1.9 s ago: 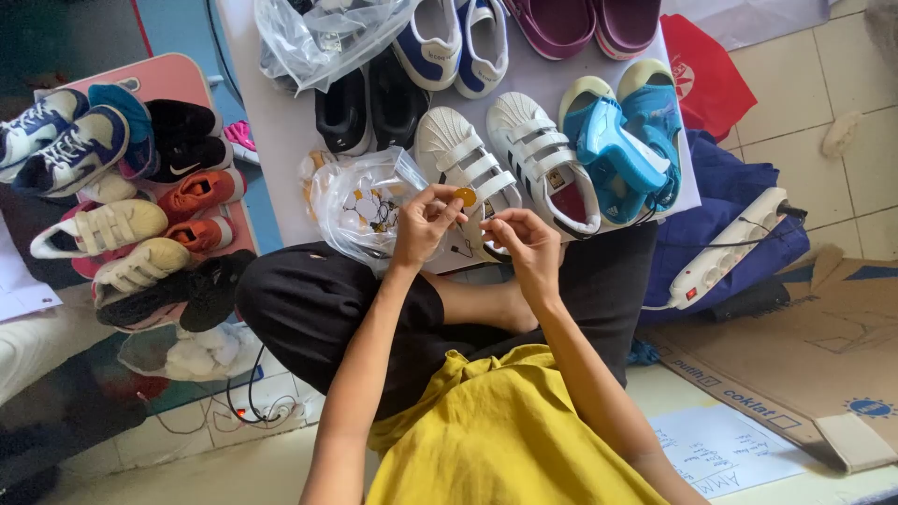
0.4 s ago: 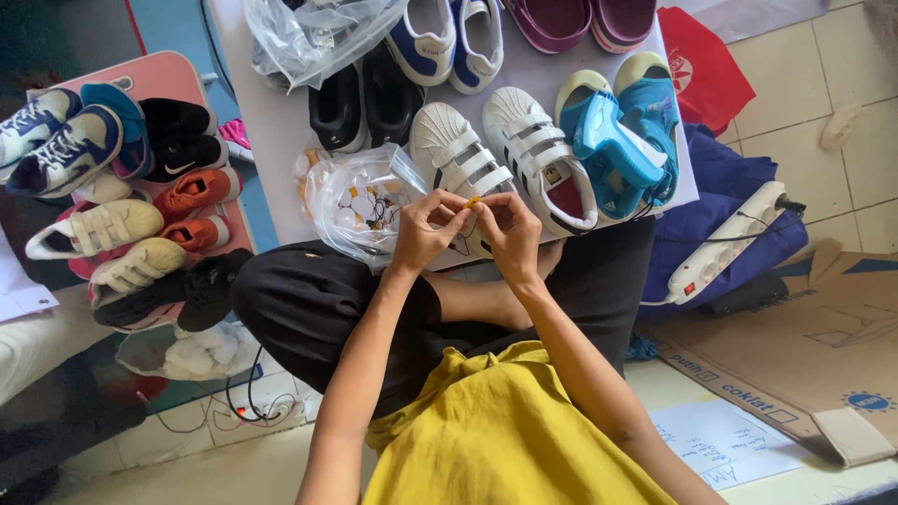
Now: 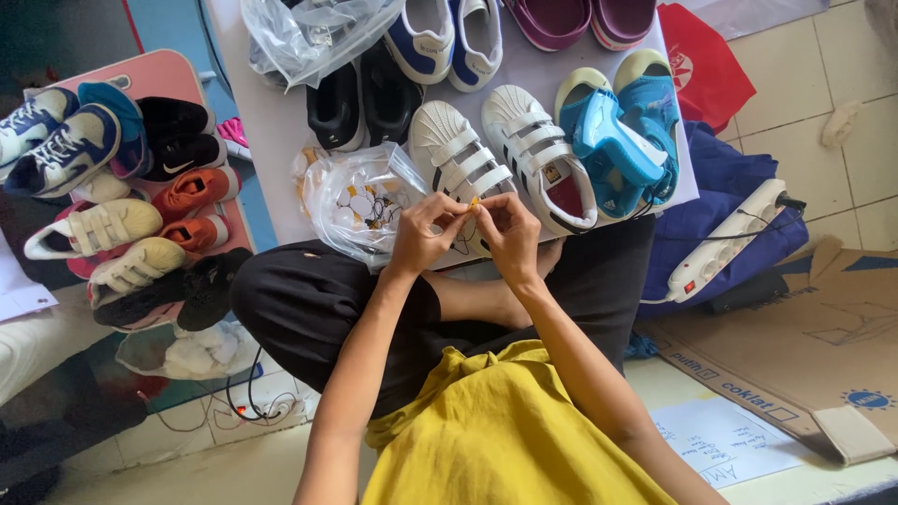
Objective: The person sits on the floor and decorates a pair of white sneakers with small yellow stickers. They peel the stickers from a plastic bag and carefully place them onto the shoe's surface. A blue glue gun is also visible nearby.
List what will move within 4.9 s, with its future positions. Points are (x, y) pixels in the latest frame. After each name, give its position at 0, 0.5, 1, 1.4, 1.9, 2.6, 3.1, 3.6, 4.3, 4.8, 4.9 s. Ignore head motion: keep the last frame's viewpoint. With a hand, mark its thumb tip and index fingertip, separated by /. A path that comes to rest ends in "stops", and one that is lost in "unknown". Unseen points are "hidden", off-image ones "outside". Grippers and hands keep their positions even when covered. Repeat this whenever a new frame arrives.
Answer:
round yellow tag: (473, 203) (474, 207) (467, 211) (463, 215) (465, 219) stops

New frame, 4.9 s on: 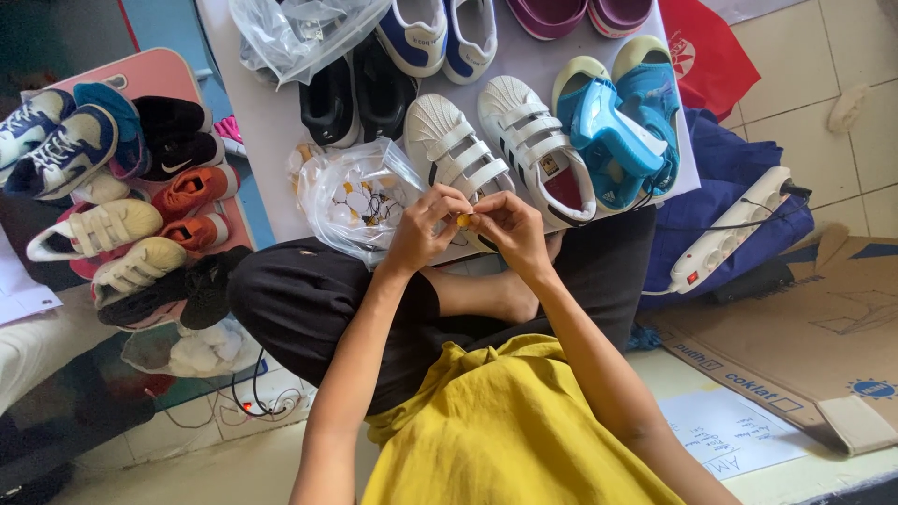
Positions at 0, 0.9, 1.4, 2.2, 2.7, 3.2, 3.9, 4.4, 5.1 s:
thin black tag string: (462, 238) hidden hidden hidden hidden hidden hidden hidden (470, 204)
left hand: (463, 215)/(474, 212) (466, 212)/(472, 207) (460, 216)/(462, 216) (456, 221)/(456, 221) (466, 210)/(465, 208) stops
right hand: (469, 217)/(474, 209) (469, 214)/(474, 201) (467, 215)/(465, 206) (470, 212)/(467, 214) (476, 205)/(469, 206) (475, 206)/(464, 198) (470, 223)/(470, 220) (470, 213)/(468, 217) (484, 196)/(480, 189)

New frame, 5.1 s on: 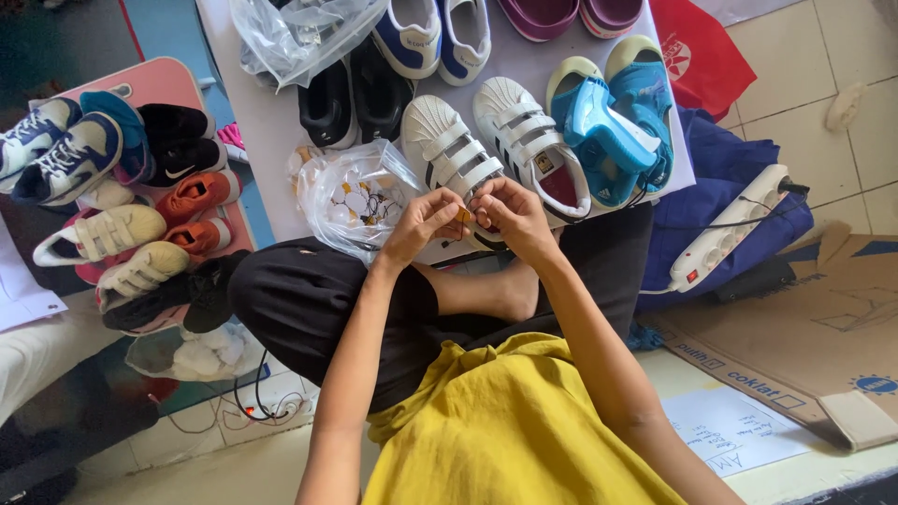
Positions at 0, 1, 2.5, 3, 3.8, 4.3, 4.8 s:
round yellow tag: (463, 216) (465, 225) (440, 192) (444, 194) (423, 190) stops
left hand: (456, 204)/(462, 207) (461, 216)/(441, 208) (428, 182)/(426, 175) (445, 189)/(441, 179) (448, 194)/(445, 193) stops
right hand: (482, 196)/(478, 189) (492, 192)/(489, 187) (517, 184)/(515, 175) (518, 187)/(519, 180) (502, 189)/(501, 184) stops

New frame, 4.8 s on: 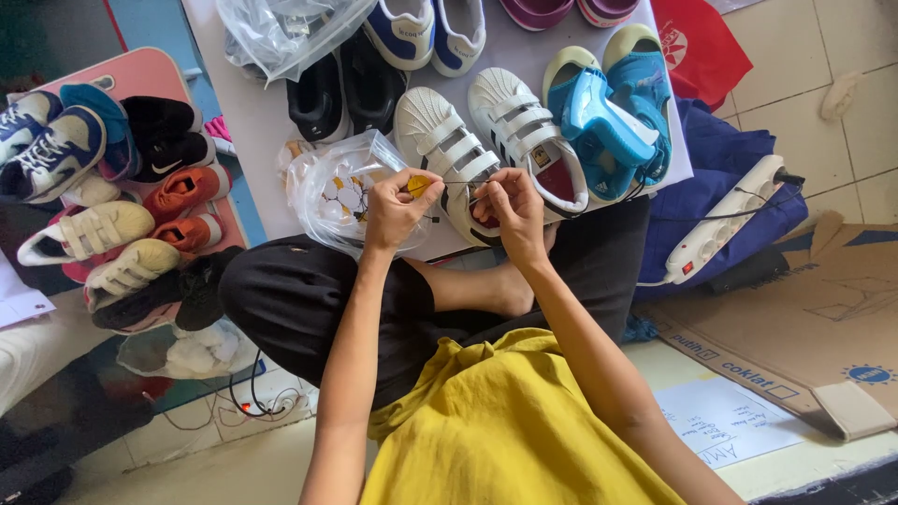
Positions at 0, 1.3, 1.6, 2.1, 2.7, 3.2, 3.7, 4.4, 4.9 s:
round yellow tag: (418, 185) (431, 192) hidden hidden hidden hidden hidden hidden (431, 143)
thin black tag string: (460, 182) (459, 193) (453, 182) (443, 173) (439, 159) (440, 152) (432, 149) hidden hidden
left hand: (444, 187)/(438, 185) (458, 201)/(450, 182) (443, 180)/(415, 145) (393, 161)/(403, 153) (410, 160)/(396, 126) (411, 139)/(402, 101) (410, 140)/(408, 107) (468, 181)/(469, 158) (468, 178)/(464, 175)
right hand: (496, 184)/(495, 178) (473, 194)/(462, 202) (489, 187)/(476, 193) (500, 180)/(486, 188) (485, 183)/(474, 194) (475, 175)/(461, 187) (462, 155)/(451, 171) (470, 166)/(466, 186) (464, 177)/(463, 190)

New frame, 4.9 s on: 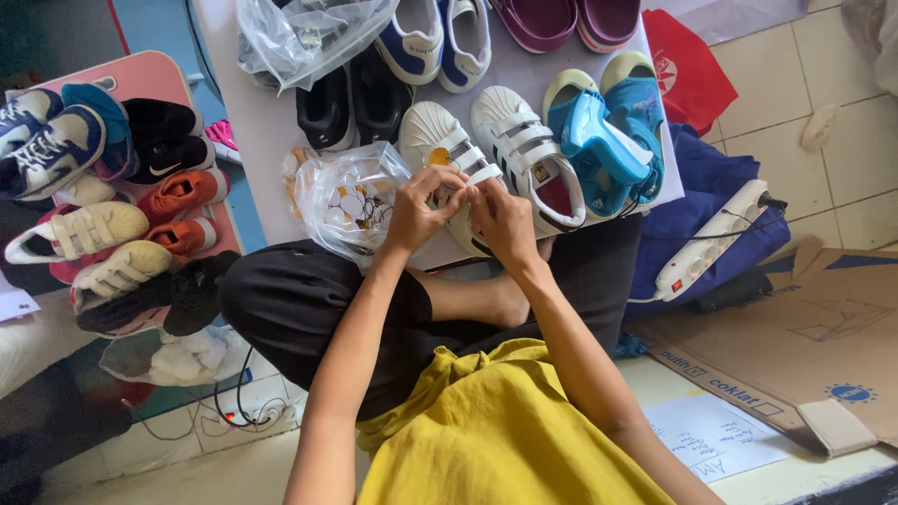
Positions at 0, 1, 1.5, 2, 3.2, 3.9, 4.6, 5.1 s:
round yellow tag: (439, 157) (433, 168) (430, 173) (448, 155) hidden hidden hidden (452, 173)
left hand: (473, 192)/(470, 188) (468, 184)/(469, 177) (463, 185)/(466, 183) (467, 178)/(471, 181) (468, 193)/(469, 191) (420, 155)/(430, 147) (394, 115)/(391, 117) (438, 168)/(451, 171)
right hand: (470, 190)/(468, 202) (480, 194)/(472, 207) (475, 207)/(480, 204) (477, 205)/(481, 198) (485, 207)/(487, 204) (482, 206)/(487, 209) stops

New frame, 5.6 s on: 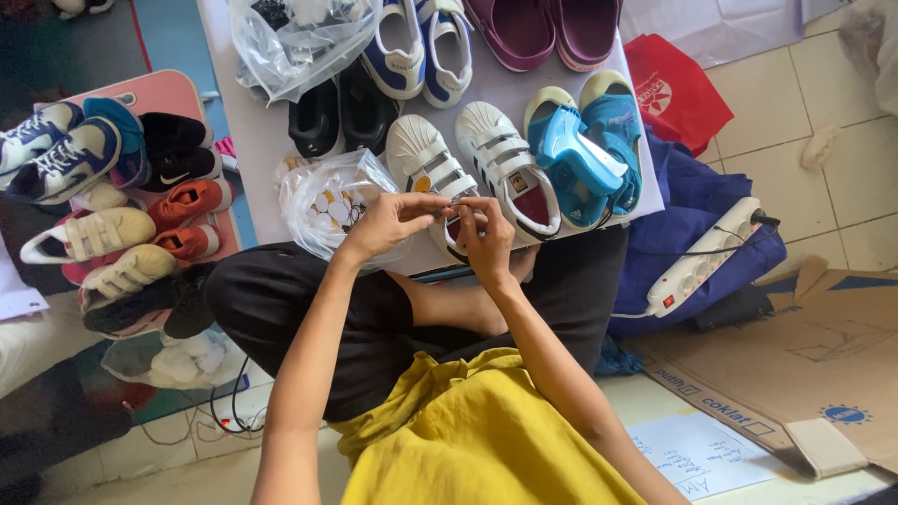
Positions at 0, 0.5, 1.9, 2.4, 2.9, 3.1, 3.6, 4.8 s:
round yellow tag: (421, 184) (427, 188) (422, 195) (431, 148) stops
thin black tag string: (450, 208) (437, 210) (444, 204) (451, 183) (448, 182) (448, 181) (445, 180) (454, 177)
left hand: (430, 223)/(448, 200) (435, 224)/(437, 206) (428, 196)/(421, 184) (434, 145)/(428, 138) (428, 145)/(425, 137) (430, 147)/(427, 137) (424, 141)/(430, 132) (433, 150)/(430, 140)
right hand: (465, 205)/(460, 202) (459, 211)/(456, 208) (478, 213)/(476, 216) (469, 213)/(468, 213) (467, 211)/(468, 210) (467, 210)/(466, 211) (466, 207)/(468, 189) (479, 199)/(480, 192)

